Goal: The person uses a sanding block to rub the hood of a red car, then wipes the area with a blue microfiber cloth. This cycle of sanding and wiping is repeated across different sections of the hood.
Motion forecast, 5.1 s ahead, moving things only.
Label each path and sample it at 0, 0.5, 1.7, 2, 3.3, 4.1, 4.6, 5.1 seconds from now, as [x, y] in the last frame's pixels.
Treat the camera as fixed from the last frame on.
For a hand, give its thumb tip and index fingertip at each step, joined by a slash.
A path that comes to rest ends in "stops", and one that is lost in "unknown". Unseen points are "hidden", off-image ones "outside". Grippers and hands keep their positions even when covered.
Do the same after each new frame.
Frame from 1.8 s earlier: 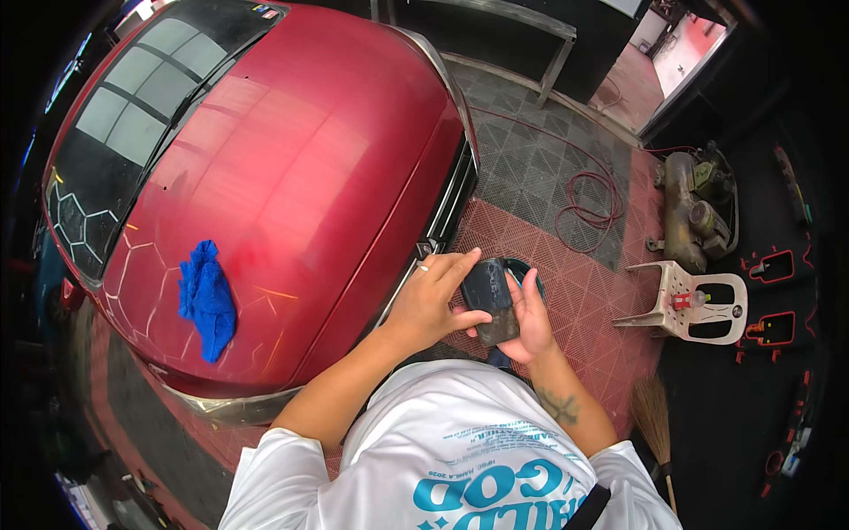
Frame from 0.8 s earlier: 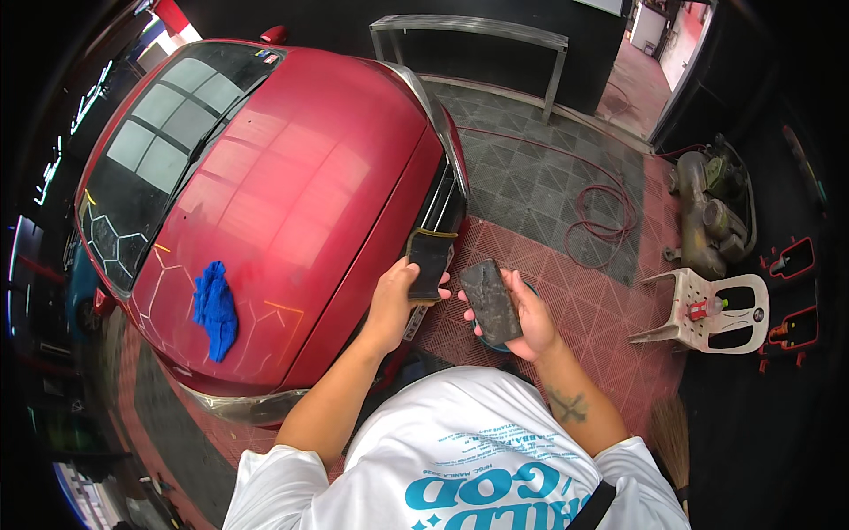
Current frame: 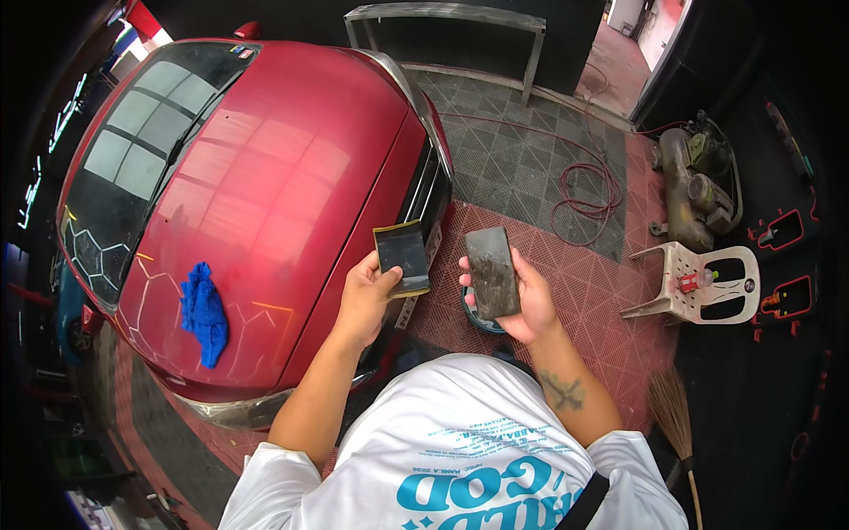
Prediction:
dark rectangular sanding block: [492, 273] [495, 264] [492, 254] [493, 254] [526, 253] [469, 288] [482, 269] [515, 265]
dark sandpaper sheet with yellow edges: [402, 258] [398, 265] [401, 268] [415, 272] [419, 277] [423, 278] [432, 283] [418, 281]
left hand: [399, 267]/[408, 252] [396, 273]/[404, 257] [395, 278]/[406, 260] [408, 284]/[421, 267] [412, 287]/[424, 270] [403, 276]/[425, 266] [409, 280]/[436, 273] [404, 282]/[417, 278]
right hand: [516, 248]/[474, 244] [519, 247]/[511, 240] [512, 266]/[517, 231] [508, 267]/[522, 227] [555, 251]/[504, 259] [468, 318]/[479, 270] [482, 298]/[489, 247] [536, 280]/[498, 264]

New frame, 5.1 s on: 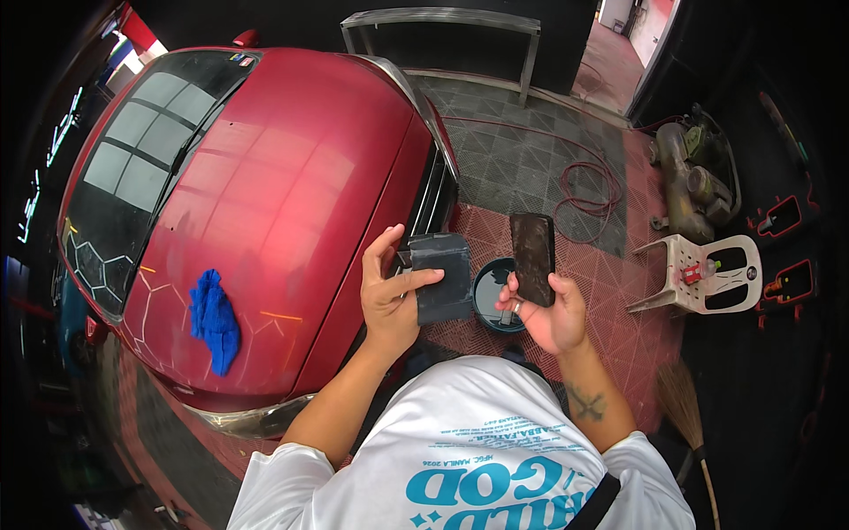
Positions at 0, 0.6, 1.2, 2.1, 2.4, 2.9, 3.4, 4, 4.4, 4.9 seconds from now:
dark rectangular sanding block: [533, 258] [529, 252] [519, 246] [485, 279] [470, 278] [413, 298] [391, 310] [492, 292] [561, 337] [535, 325]
dark sandpaper sheet with yellow edges: [440, 277] [468, 283] [449, 264] [466, 264] [457, 263] [412, 299] [389, 311] [492, 292] [561, 337] [535, 325]
blue microfiber cloth: [214, 319] [214, 319] [214, 319] [214, 319] [214, 319] [214, 319] [214, 319] [214, 319] [255, 311] [286, 309]
left hand: [425, 279]/[440, 274] [420, 295]/[448, 270] [443, 272]/[437, 269] [440, 274]/[462, 260] [437, 284]/[449, 268] [417, 302]/[414, 281] [395, 326]/[392, 312] [236, 323]/[198, 310] [287, 315]/[263, 288] [295, 318]/[288, 301]
right hand: [555, 271]/[516, 258] [488, 290]/[502, 244] [499, 278]/[521, 225] [486, 315]/[485, 249] [477, 313]/[473, 251] [429, 334]/[401, 279] [402, 330]/[380, 318] [479, 303]/[489, 281] [557, 321]/[568, 320] [527, 309]/[526, 310]

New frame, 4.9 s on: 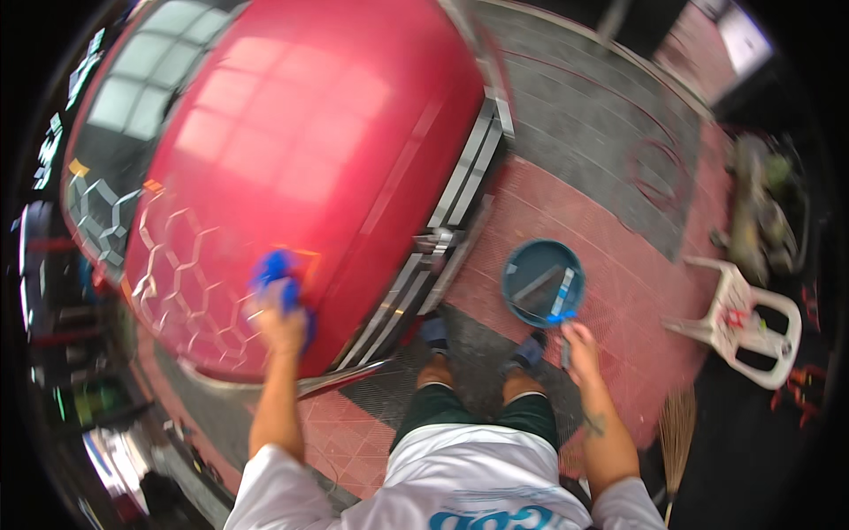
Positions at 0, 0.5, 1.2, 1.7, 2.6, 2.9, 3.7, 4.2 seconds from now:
dark rectangular sanding block: [566, 347] [554, 289] [572, 291] [677, 346] [526, 259] [304, 171] [295, 158] [294, 161]
dark sandpaper sheet with yellow edges: [566, 347] [554, 289] [572, 291] [677, 346] [526, 259] [301, 170] [293, 156] [293, 160]
blue microfiber cloth: [281, 291] [232, 342] [244, 333] [251, 325] [196, 225] stops
left hand: [291, 304]/[283, 286] [234, 330]/[211, 326] [254, 319]/[222, 317] [263, 312]/[239, 301] [209, 212]/[191, 196] [207, 217]/[189, 200] unknown
right hand: [563, 328]/[562, 325] [543, 289]/[554, 292] [581, 265]/[574, 277] [681, 322]/[685, 330] [513, 258]/[533, 246] [298, 190]/[305, 155] [296, 179]/[295, 150] [298, 183]/[293, 154]

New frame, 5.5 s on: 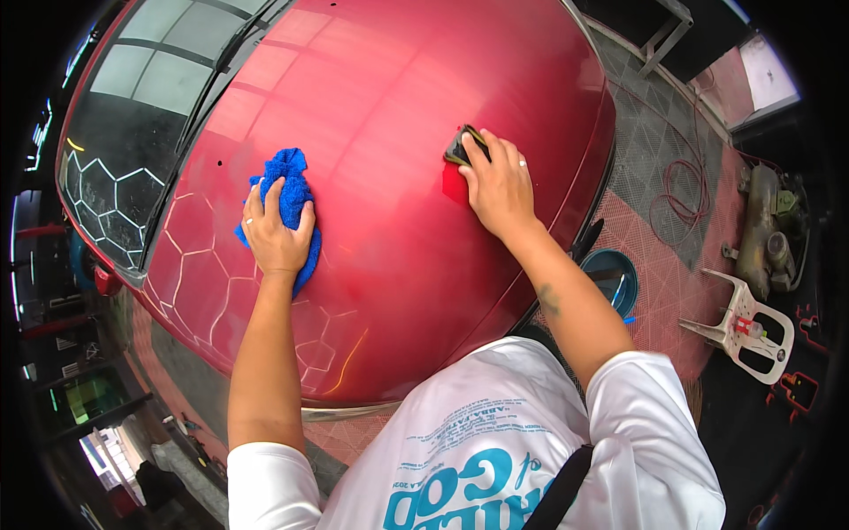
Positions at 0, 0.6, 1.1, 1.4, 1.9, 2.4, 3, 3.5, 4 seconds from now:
dark rectangular sanding block: [467, 148] [471, 181] [477, 151] [481, 150] [473, 181] [472, 141] [465, 158] [467, 163] [472, 157]
dark sandpaper sheet with yellow edges: [464, 146] [468, 178] [474, 149] [478, 147] [470, 178] [469, 139] [462, 155] [464, 160] [469, 154]

